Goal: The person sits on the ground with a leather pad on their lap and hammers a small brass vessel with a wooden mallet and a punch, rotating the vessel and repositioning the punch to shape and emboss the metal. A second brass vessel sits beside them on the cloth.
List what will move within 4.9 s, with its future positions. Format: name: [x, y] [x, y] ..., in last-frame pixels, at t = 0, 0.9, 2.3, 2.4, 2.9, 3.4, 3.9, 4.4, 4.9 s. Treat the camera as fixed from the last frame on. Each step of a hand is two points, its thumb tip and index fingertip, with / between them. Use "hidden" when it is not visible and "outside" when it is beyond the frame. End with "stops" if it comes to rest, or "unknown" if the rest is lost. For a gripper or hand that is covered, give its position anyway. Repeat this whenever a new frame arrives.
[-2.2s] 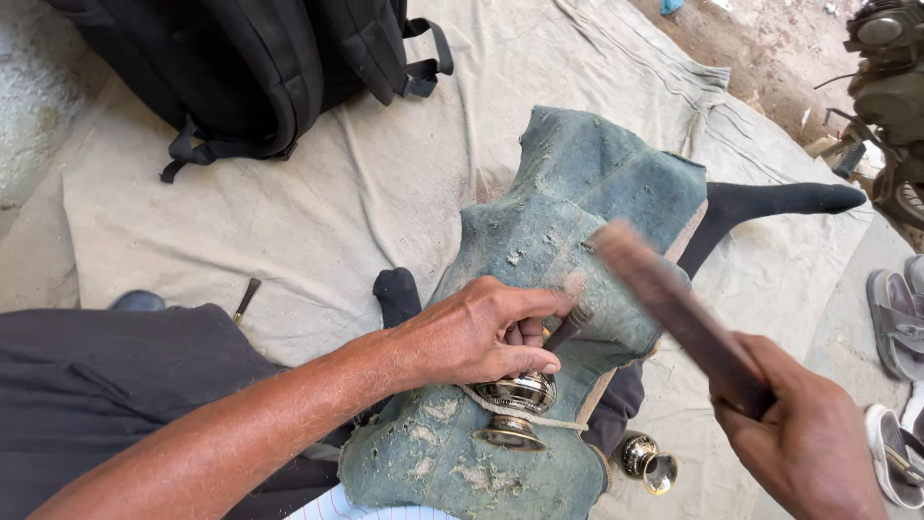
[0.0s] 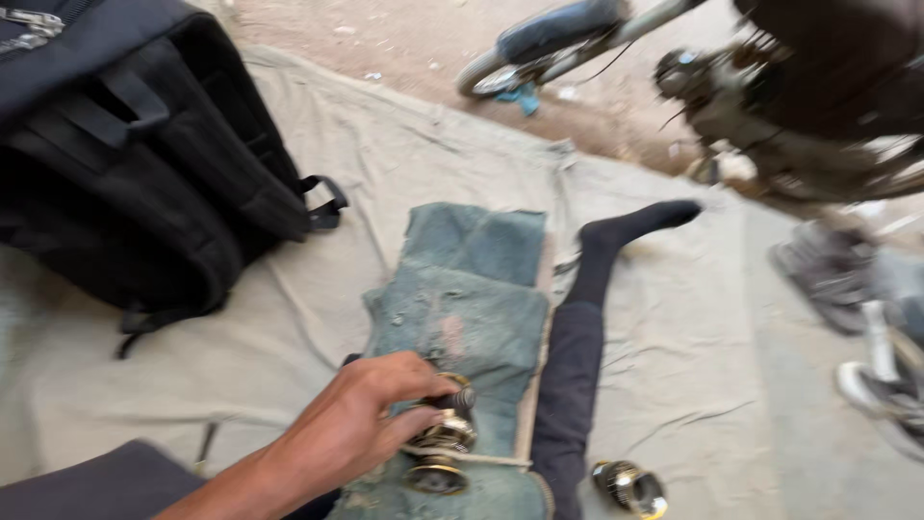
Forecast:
wooden mallet stick: hidden [648, 503] [634, 466] [576, 470] [611, 452] [655, 453] [666, 445] [679, 432] [694, 413]
dark metal punch: [450, 400] [504, 436] [501, 427] [499, 429] [502, 424] [503, 423] [505, 420] stops
small brass vessel: [440, 441] [421, 480] [424, 474] [423, 474] [425, 473] [429, 472] [433, 472] [438, 472] [445, 476]
left hand: [441, 420]/[459, 387] [487, 467]/[512, 421] [483, 457]/[506, 411] [478, 459]/[505, 415] [481, 453]/[509, 408] [481, 456]/[506, 414] [480, 449]/[506, 410] [487, 451]/[513, 406] [489, 453]/[514, 407]
right hand: [532, 506]/[545, 478] outside outside/[592, 489] outside/[586, 489] outside/[593, 488] outside/[610, 480] [619, 514]/[626, 474] [628, 504]/[632, 456] [631, 498]/[633, 449]

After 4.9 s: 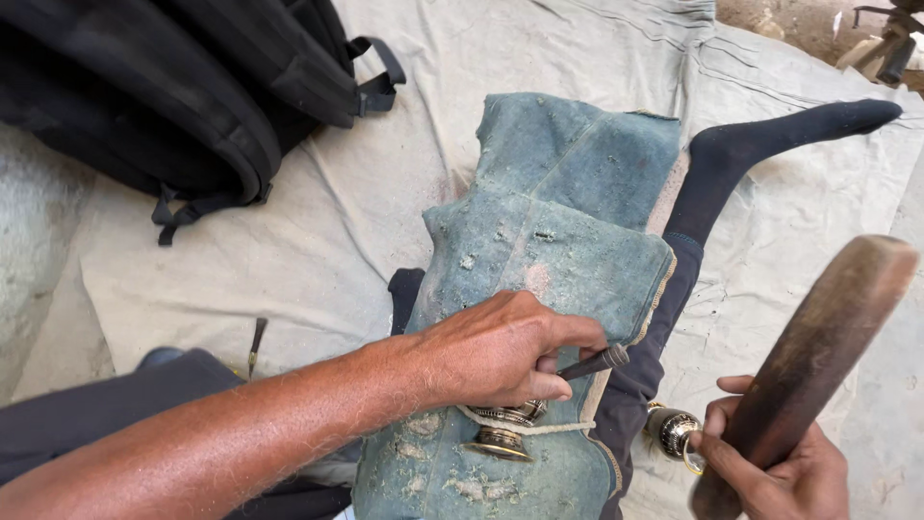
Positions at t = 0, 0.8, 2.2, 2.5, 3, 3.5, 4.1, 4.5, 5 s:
wooden mallet stick: [801, 376] [732, 354] [698, 346] [772, 318] [845, 305] [797, 336] [908, 355] [686, 368] [723, 372]
dark metal punch: [591, 365] [592, 360] [583, 356] [578, 350] [574, 348] [575, 350] [566, 352] [486, 370] [461, 347]
small brass vessel: [507, 413] [512, 408] [518, 412] [520, 409] [519, 410] [525, 413] [528, 414] [514, 392] [498, 376]
left hand: [559, 400]/[595, 352] [566, 399]/[604, 345] [562, 394]/[595, 337] [556, 389]/[583, 332] [559, 391]/[588, 329] [560, 394]/[585, 330] [549, 395]/[572, 334] [491, 403]/[502, 358] [446, 385]/[465, 344]
right hand: [694, 443]/[708, 396] [715, 433]/[718, 378] [735, 423]/[741, 374] [735, 408]/[746, 350] [766, 416]/[774, 360] [810, 425]/[799, 366] [775, 394]/[773, 351] [637, 448]/[638, 402] [600, 471]/[606, 418]

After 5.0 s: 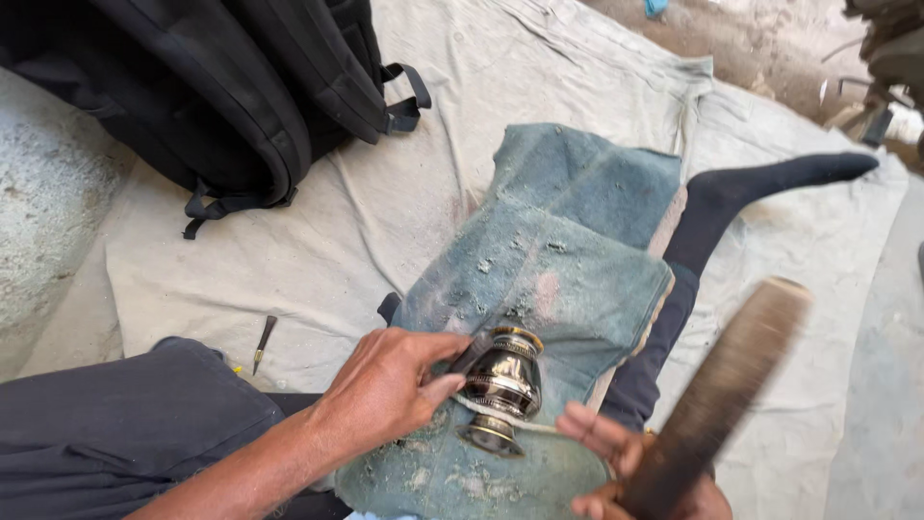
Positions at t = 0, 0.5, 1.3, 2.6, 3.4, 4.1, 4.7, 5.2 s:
wooden mallet stick: [716, 397] [699, 430] [708, 448] [665, 447] [683, 425] [826, 444] [818, 406] [836, 410]
dark metal punch: [468, 357] [495, 349] [588, 391] [589, 390] [586, 377] stops
small brass vessel: [502, 387] [500, 394] [488, 423] [490, 423] [496, 422] [501, 424] stops
left hand: [451, 393]/[472, 355] [494, 384]/[506, 347] [558, 412]/[597, 380] [560, 418]/[601, 376] [562, 410]/[594, 363] [565, 411]/[602, 361] stops
right hand: [596, 490]/[603, 438] [601, 517]/[602, 470] [635, 512]/[650, 471] [665, 506]/[681, 472] [692, 498]/[695, 463] [719, 467]/[752, 433] [720, 475]/[741, 436] [720, 464]/[732, 427]

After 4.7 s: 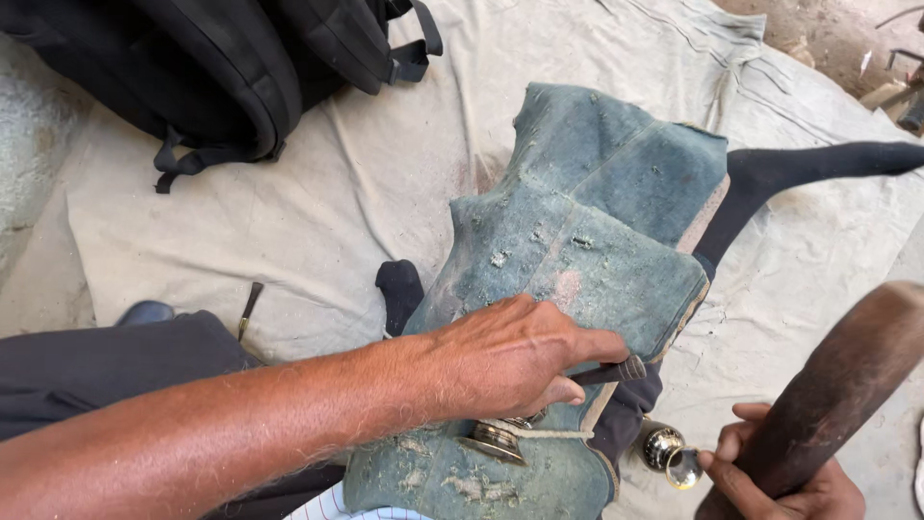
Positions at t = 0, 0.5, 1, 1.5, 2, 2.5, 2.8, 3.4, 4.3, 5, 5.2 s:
wooden mallet stick: [823, 404] [844, 414] [831, 387] [763, 385] [720, 389] [713, 379] [807, 330] [707, 342] [633, 392] [685, 416] [690, 391]
dark metal punch: [603, 374] [602, 373] [601, 370] [598, 368] [590, 362] [584, 358] [576, 349] [518, 348] [495, 333] [591, 370] [588, 363]
small brass vessel: [505, 416] [508, 415] [509, 421] [509, 418] [512, 413] [513, 411] [515, 410] [514, 398] [507, 386] [488, 407] [487, 403]
left hand: [576, 407]/[621, 360] [577, 408]/[620, 355] [578, 405]/[617, 351] [574, 403]/[610, 349] [567, 399]/[596, 346] [561, 398]/[589, 348] [561, 390]/[586, 331] [521, 394]/[542, 334] [494, 374]/[504, 329] [556, 395]/[591, 356] [555, 391]/[595, 350]
right hand: [712, 463]/[738, 426] [715, 455]/[732, 420] [732, 467]/[743, 417] [736, 456]/[745, 409] [743, 449]/[752, 404] [751, 442]/[762, 397] [756, 419]/[771, 371] [762, 436]/[777, 386] [575, 477]/[586, 431] [613, 468]/[636, 451] [638, 459]/[654, 427]

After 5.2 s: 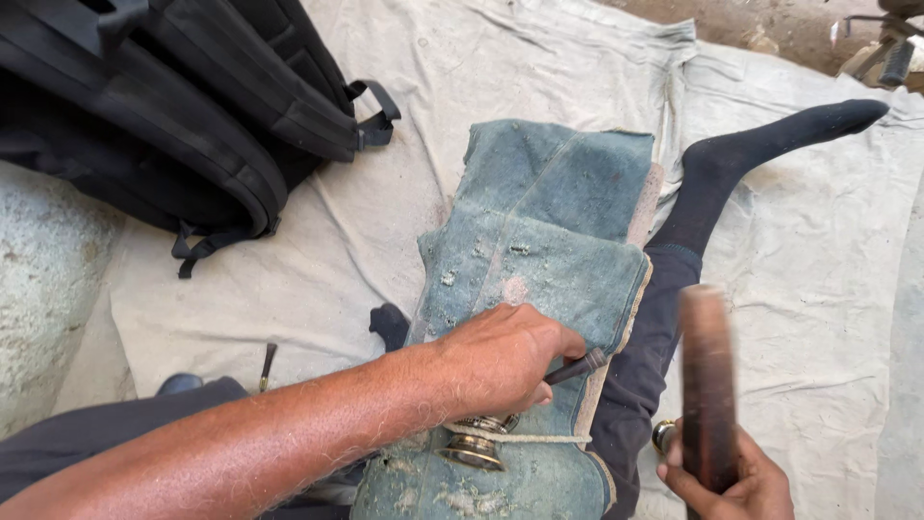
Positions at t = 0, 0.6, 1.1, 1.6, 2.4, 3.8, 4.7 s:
wooden mallet stick: [709, 387] [667, 394] [677, 393] [691, 375] [754, 355] [730, 341] [833, 305]
dark metal punch: [572, 368] [566, 373] [564, 367] [569, 372] [565, 361] [563, 358] [559, 351]
small brass vessel: [481, 423] [481, 425] [482, 428] [485, 428] [490, 423] [497, 426] [501, 425]
left hand: [543, 401]/[578, 355] [535, 407]/[565, 366] [545, 406]/[569, 355] [547, 408]/[580, 357] [548, 400]/[573, 346] [545, 398]/[572, 341] [543, 392]/[561, 336]
right hand: [670, 469]/[680, 431] [673, 469]/[681, 425] [697, 445]/[703, 418] [701, 454]/[706, 401] [730, 446]/[738, 403] [753, 428]/[751, 375] [747, 397]/[757, 343]

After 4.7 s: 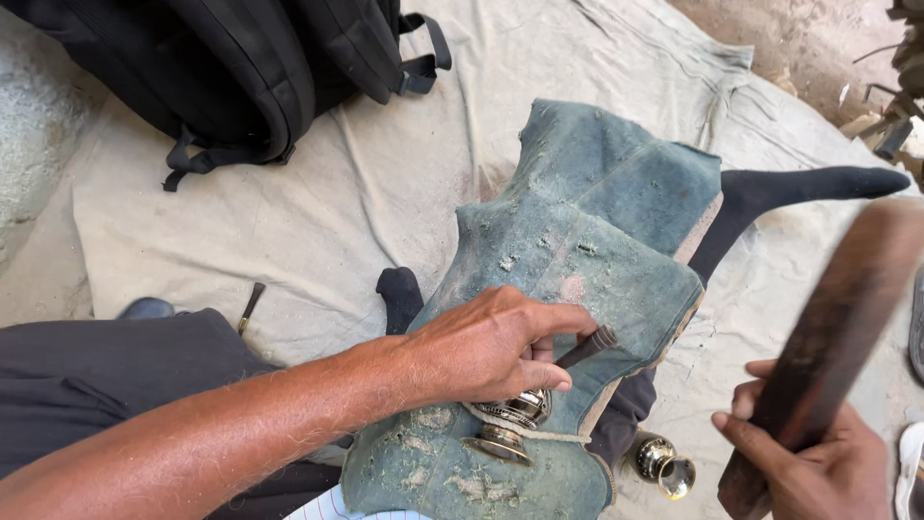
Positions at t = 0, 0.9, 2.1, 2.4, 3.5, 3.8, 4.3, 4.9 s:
wooden mallet stick: [823, 354] [849, 333] [748, 332] [841, 310] [775, 301] [777, 292] [809, 282] [713, 343]
dark metal punch: [583, 351] [575, 350] [570, 346] [566, 340] [563, 338] stops
left hand: [562, 389]/[586, 336] [560, 390]/[583, 335] [556, 384]/[577, 332] [555, 381]/[572, 322] [552, 379]/[569, 322] stops
right hand: [723, 419]/[743, 373] [747, 418]/[758, 373] [751, 411]/[766, 353] [763, 402]/[785, 349] [753, 387]/[769, 320] [768, 415]/[763, 362] [757, 379]/[776, 322] [788, 407]/[779, 358]

